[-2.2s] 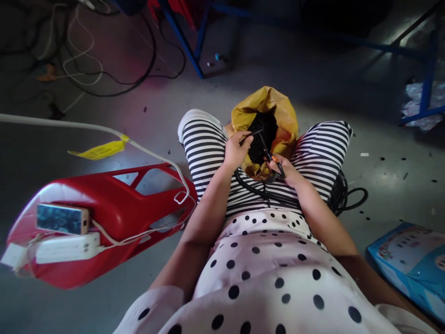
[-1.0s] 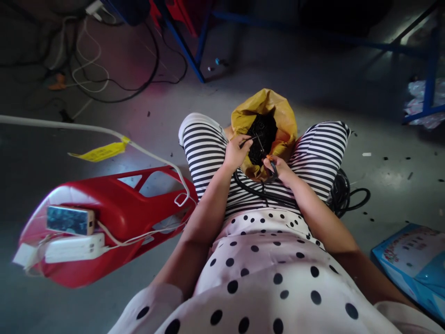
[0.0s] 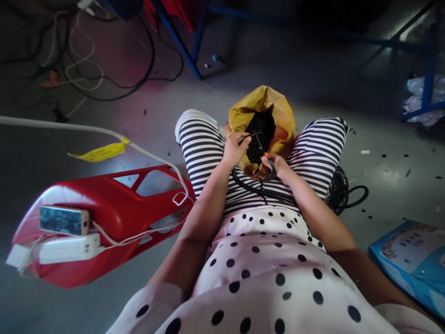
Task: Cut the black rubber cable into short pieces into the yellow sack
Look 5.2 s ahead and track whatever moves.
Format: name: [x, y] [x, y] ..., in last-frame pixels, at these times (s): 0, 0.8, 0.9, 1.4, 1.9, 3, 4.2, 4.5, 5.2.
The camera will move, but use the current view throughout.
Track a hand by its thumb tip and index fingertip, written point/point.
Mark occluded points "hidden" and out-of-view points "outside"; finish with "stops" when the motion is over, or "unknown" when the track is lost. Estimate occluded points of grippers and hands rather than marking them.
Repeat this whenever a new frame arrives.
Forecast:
black-handled scissors: [267, 159] [267, 157] [268, 158] [269, 156] [268, 157] hidden [262, 107] outside hidden
black rubber cable: [253, 189] [254, 189] [254, 190] [252, 190] [253, 188] [249, 191] [266, 183] [265, 186] [260, 181]
left hand: [250, 138]/[250, 136] [250, 139]/[252, 137] [250, 139]/[252, 137] [255, 147]/[257, 145] [255, 144]/[255, 145] [256, 133]/[252, 141] [249, 84]/[228, 103] [253, 115]/[240, 127] [246, 135]/[240, 146]

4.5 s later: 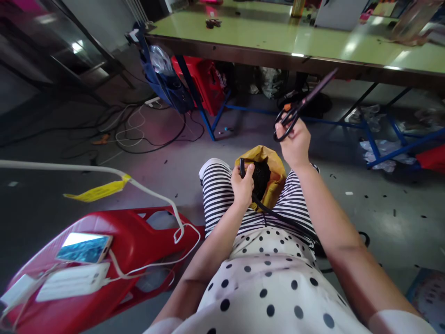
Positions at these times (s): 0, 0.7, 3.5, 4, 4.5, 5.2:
black-handled scissors: [300, 108] [283, 67] [216, 45] [242, 122] [252, 153] [263, 186]
black rubber cable: [264, 209] [260, 214] [259, 215] [258, 215] [261, 217] [264, 216]
left hand: [255, 161]/[246, 169] [248, 176]/[243, 185] [249, 176]/[243, 185] [238, 179]/[244, 185] [252, 172]/[253, 180] [264, 177]/[256, 182]
right hand: [274, 125]/[276, 124] [254, 98]/[259, 91] [190, 54]/[211, 60] [230, 140]/[236, 133] unknown

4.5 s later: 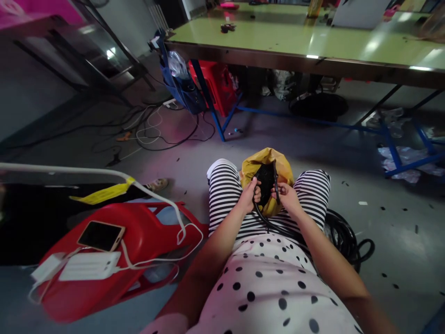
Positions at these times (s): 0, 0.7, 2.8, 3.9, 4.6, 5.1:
black-handled scissors: [259, 156] [268, 190] [263, 192] [278, 177] [280, 188] [273, 186]
black rubber cable: [266, 222] [268, 222] [265, 219] [261, 224] [258, 224] [252, 220]
left hand: [258, 175]/[260, 184] [270, 182]/[261, 186] [263, 183]/[257, 188] [272, 179]/[271, 184] [273, 191]/[271, 192] [270, 193]/[267, 190]

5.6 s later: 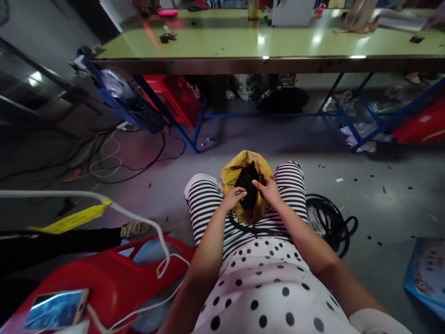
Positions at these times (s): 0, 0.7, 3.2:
black-handled scissors: [260, 177] [262, 146] [269, 164]
right hand: [250, 180]/[259, 185] [256, 166]/[255, 153] [267, 148]/[263, 161]

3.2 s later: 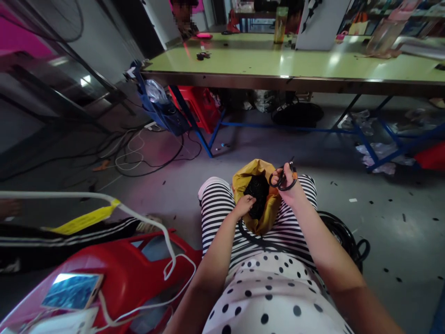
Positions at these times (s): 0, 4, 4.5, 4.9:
black-handled scissors: [284, 176] [270, 194] [268, 191] [267, 202]
left hand: [259, 196]/[254, 202] [262, 197]/[260, 194] [257, 199]/[257, 202] unknown
right hand: [285, 161]/[278, 172] [259, 198]/[267, 198] [258, 194]/[265, 198] [258, 197]/[264, 207]

